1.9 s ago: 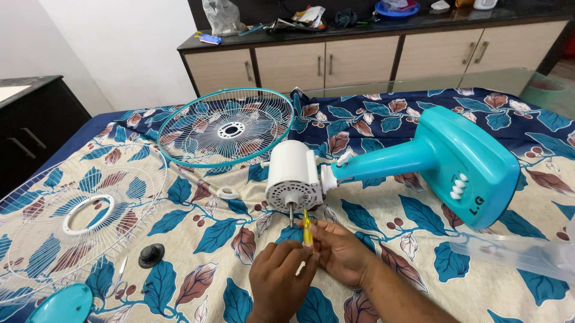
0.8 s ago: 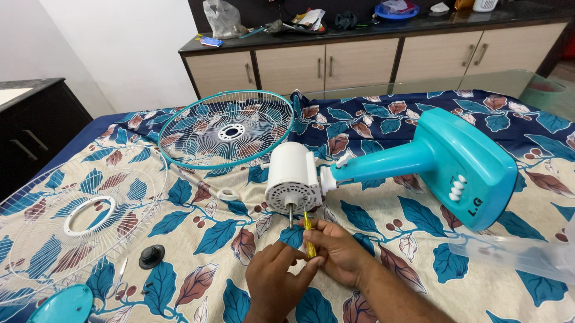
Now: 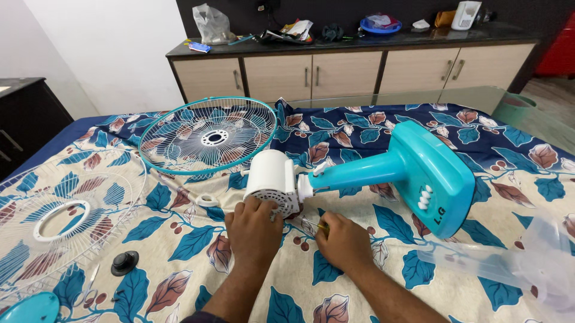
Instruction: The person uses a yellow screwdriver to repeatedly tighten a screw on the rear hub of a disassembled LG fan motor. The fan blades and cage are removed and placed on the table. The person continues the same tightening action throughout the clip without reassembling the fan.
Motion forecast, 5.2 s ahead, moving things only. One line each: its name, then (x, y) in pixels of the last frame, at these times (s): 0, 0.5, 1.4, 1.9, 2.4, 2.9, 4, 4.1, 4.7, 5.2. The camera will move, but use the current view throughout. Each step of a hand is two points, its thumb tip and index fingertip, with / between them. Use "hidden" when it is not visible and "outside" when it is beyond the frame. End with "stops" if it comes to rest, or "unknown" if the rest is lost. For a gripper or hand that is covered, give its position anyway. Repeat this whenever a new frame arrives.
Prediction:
yellow screwdriver: (320, 227) (320, 227) (321, 226) (321, 232) (314, 238) (311, 249) (316, 253) (317, 251) (316, 250) (321, 248)
left hand: (278, 214)/(274, 207) (280, 208)/(273, 212) (269, 218)/(257, 209) (265, 237)/(264, 233) (271, 229)/(266, 231) (172, 251)/(169, 250) (133, 279)/(127, 274) (179, 265)/(180, 260) (278, 231)/(286, 241) (277, 267)/(273, 265)
right hand: (320, 230)/(324, 226) (321, 231)/(324, 226) (321, 231)/(325, 226) (321, 234)/(326, 231) (316, 238)/(322, 235) (305, 246)/(314, 241) (309, 256)/(314, 249) (309, 255)/(313, 248) (313, 252)/(318, 247) (322, 250)/(318, 235)

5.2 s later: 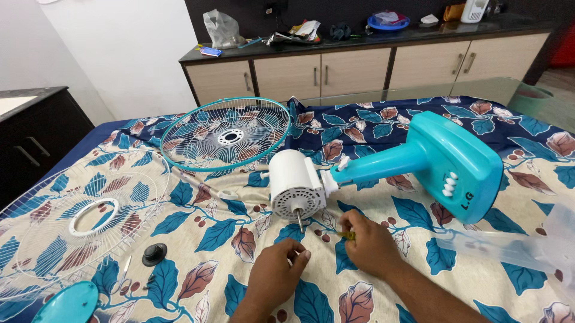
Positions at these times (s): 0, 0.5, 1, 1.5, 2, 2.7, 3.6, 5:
yellow screwdriver: (347, 235) (317, 238) (300, 232) (302, 233) (297, 229) (297, 230) (301, 226) (297, 224)
left hand: (306, 253)/(300, 252) (316, 278)/(295, 240) (304, 259)/(295, 238) (304, 258)/(297, 237) (297, 256)/(289, 234) (303, 259)/(292, 235) (291, 218)/(296, 231) (291, 210)/(301, 215)
right hand: (348, 237)/(344, 222) (312, 236)/(309, 237) (296, 221)/(295, 224) (302, 218)/(295, 224) (303, 237)/(286, 238) (302, 236)/(293, 240) (299, 233)/(299, 236) (302, 231)/(290, 236)

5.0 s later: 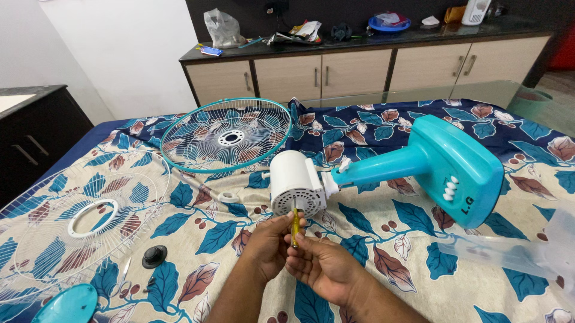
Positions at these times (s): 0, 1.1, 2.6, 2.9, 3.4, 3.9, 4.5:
yellow screwdriver: (296, 228) (302, 223) (306, 224) (304, 224) (300, 227) (300, 230) (310, 223)
left hand: (290, 213)/(300, 219) (289, 209)/(301, 216) (295, 218)/(300, 231) (303, 212)/(302, 225) (299, 214)/(296, 222) (290, 217)/(296, 227) (301, 223)/(302, 238)
right hand: (301, 235)/(289, 240) (313, 221)/(296, 229) (304, 232)/(317, 232) (298, 231)/(316, 231) (297, 227)/(296, 238) (310, 233)/(296, 237) (307, 227)/(313, 231)

